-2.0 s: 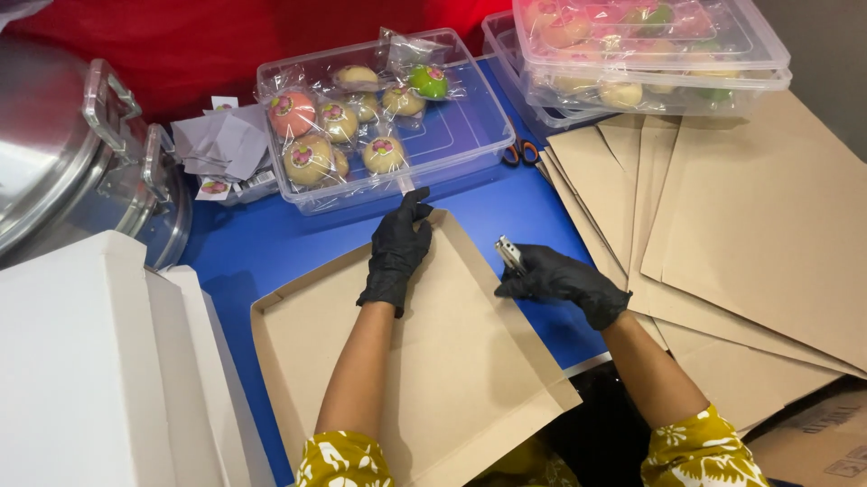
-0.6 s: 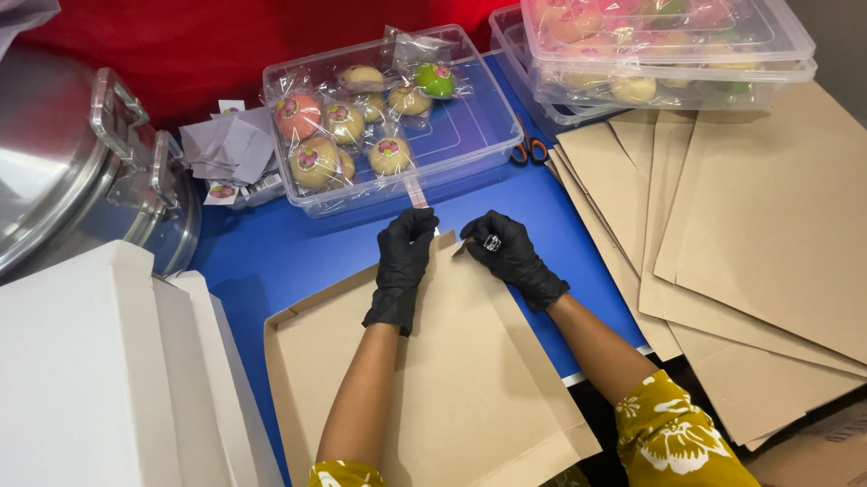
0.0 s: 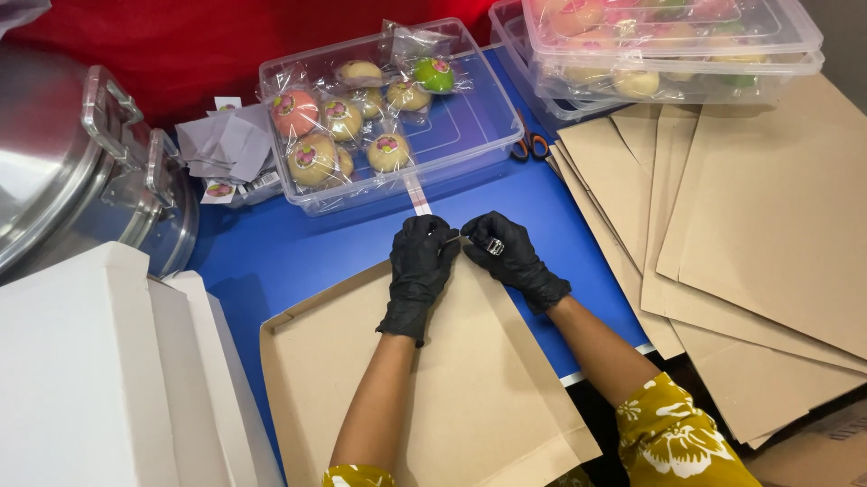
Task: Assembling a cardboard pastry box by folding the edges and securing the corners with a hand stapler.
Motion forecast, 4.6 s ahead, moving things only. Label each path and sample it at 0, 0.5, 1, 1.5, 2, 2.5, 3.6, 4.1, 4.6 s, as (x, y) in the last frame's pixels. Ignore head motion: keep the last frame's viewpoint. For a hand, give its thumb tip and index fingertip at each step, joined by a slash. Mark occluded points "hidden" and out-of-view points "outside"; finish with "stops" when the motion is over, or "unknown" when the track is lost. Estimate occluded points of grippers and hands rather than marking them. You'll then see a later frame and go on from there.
small metal hand stapler: (494, 246) (495, 247) (490, 261) (487, 266) (490, 264) (481, 260) (493, 266) (479, 268) (479, 266)
left hand: (452, 245)/(453, 238) (462, 241)/(458, 239) (434, 248)/(448, 233) (429, 251)/(438, 235) (443, 246)/(448, 222) (458, 240)/(454, 216) (464, 250)/(463, 240) (450, 252)/(452, 228) (463, 249)/(458, 222)

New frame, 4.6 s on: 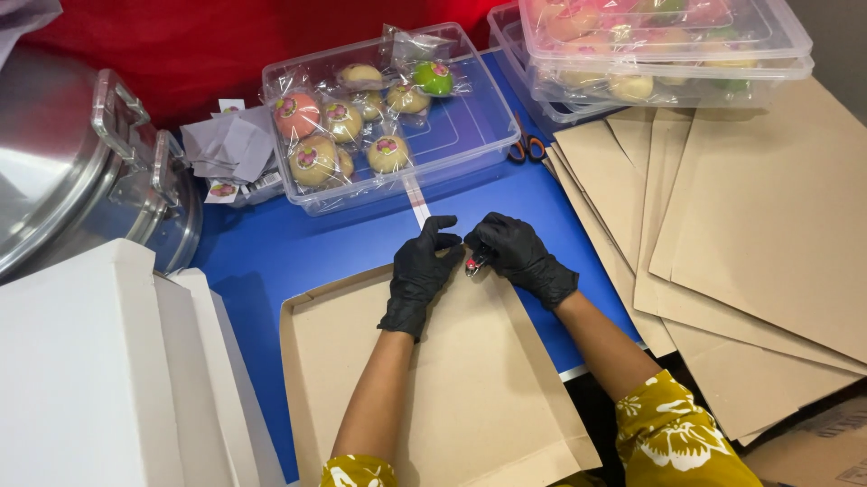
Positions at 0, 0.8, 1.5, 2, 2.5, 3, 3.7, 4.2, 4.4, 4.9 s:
small metal hand stapler: (475, 264) (506, 221) (506, 224) (486, 223) (470, 223) stops
left hand: (460, 247)/(455, 221) (456, 244)/(447, 200) (456, 247)/(456, 214) (460, 248)/(459, 227) (463, 243)/(460, 238) (466, 247)/(461, 236) (465, 255)/(450, 208) (477, 252)/(458, 212) stops
right hand: (466, 252)/(478, 244) (501, 210)/(475, 218) (502, 228)/(487, 210) (469, 242)/(467, 214) (459, 244)/(461, 232) (460, 240)/(463, 228) (457, 242)/(461, 234) stops

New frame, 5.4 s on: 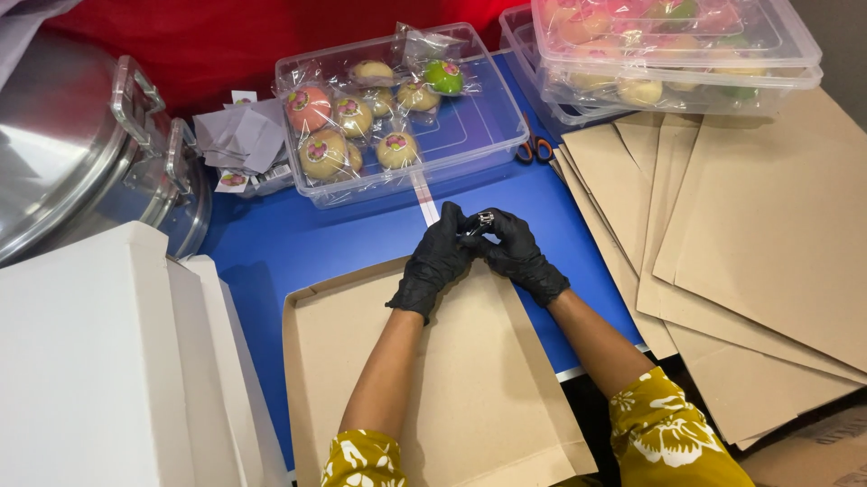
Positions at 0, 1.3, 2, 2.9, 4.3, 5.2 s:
brown cardboard box tray: (431, 376) (423, 352) (454, 288) (520, 285) (489, 347) (502, 340)
small metal hand stapler: (481, 223) (553, 248) (585, 229) (472, 140) (440, 239) (404, 252)
left hand: (470, 241)/(466, 225) (440, 216)/(446, 196) (327, 164)/(328, 151) (396, 358)/(381, 317) (391, 246)/(391, 231) (384, 248)/(380, 230)
right hand: (460, 237)/(465, 229) (542, 238)/(533, 229) (562, 227)/(569, 203) (481, 179)/(460, 135) (432, 252)/(435, 242) (398, 257)/(398, 244)

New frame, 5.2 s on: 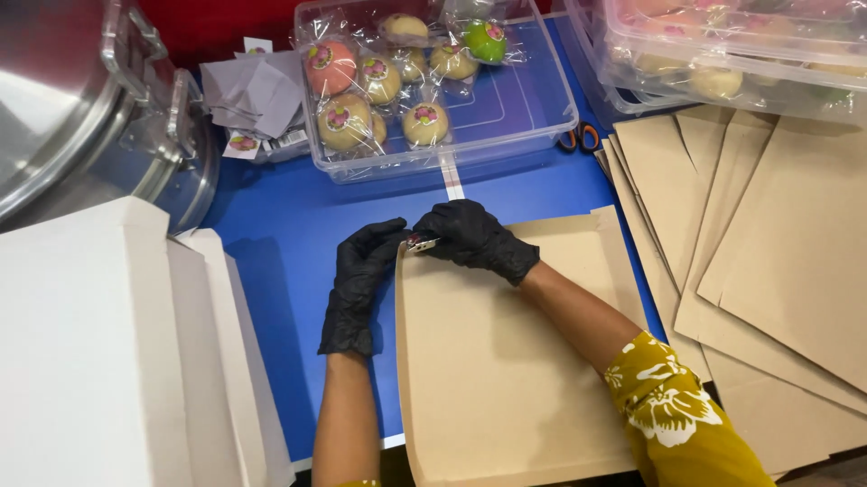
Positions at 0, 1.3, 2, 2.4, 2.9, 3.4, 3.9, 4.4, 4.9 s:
small metal hand stapler: (423, 243) (421, 260) (429, 250) (438, 231) (455, 208) (432, 232) stops
left hand: (402, 239)/(399, 218) (401, 246)/(393, 233) (407, 242)/(398, 231) (408, 238)/(387, 225) (404, 232)/(384, 226) (403, 236)/(386, 231) (404, 239)/(390, 236) (401, 240)/(385, 222) (413, 260)/(393, 220)
right hand: (416, 249)/(417, 234) (416, 267)/(425, 243) (415, 261)/(422, 238) (422, 230)/(421, 226) (432, 223)/(426, 205) (407, 254)/(404, 220) (404, 253)/(408, 230) (397, 257)/(405, 250) (398, 257)/(410, 251)

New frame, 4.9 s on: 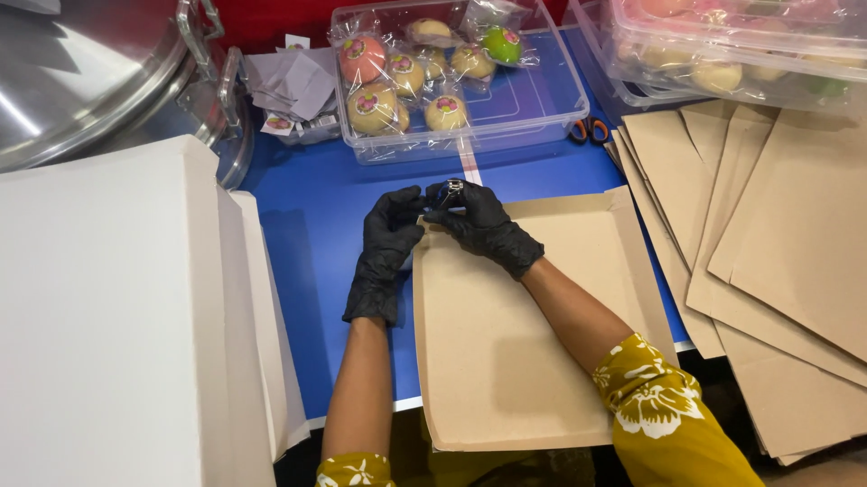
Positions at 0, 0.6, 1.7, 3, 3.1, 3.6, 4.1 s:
small metal hand stapler: (450, 192) (442, 194) (436, 196) (426, 195) (435, 185) (604, 135) (626, 157)
left hand: (433, 229)/(416, 189) (438, 217)/(425, 184) (424, 222)/(413, 192) (415, 219)/(408, 200) (418, 213)/(411, 197) (413, 218)/(411, 199) (418, 228)/(415, 204)
right hand: (421, 215)/(433, 210) (418, 210)/(423, 200) (415, 211)/(425, 210) (410, 221)/(421, 208) (412, 210)/(423, 201) (584, 141)/(584, 143) (594, 168)/(597, 176)

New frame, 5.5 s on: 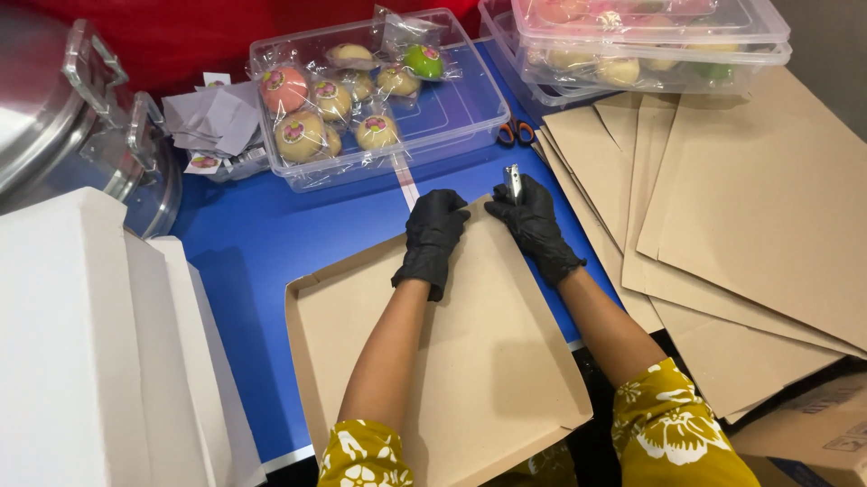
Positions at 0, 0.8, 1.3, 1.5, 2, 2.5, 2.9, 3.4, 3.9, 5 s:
brown cardboard box tray: (440, 346) (448, 355) (429, 372) (427, 372) (407, 366) (407, 367) (428, 343) (436, 351) (383, 356) (391, 363)
small metal hand stapler: (513, 184) (525, 190) (474, 223) (467, 219) (481, 199) (515, 195) (471, 213) (475, 228) (491, 203) (440, 201)
left hand: (466, 211)/(466, 205) (455, 214)/(453, 203) (466, 229)/(462, 207) (461, 235)/(465, 210) (452, 225)/(448, 204) (450, 230)/(447, 205) (406, 211)/(402, 191) (398, 215)/(398, 198) (411, 217)/(408, 207) (423, 228)/(409, 200)
right hand: (482, 205)/(499, 192) (482, 205)/(496, 197) (458, 239)/(465, 216) (459, 235)/(469, 220) (458, 223)/(468, 204) (506, 180)/(491, 187) (468, 240)/(468, 211) (484, 245)/(476, 224) (470, 190)/(473, 209) (424, 226)/(418, 203)

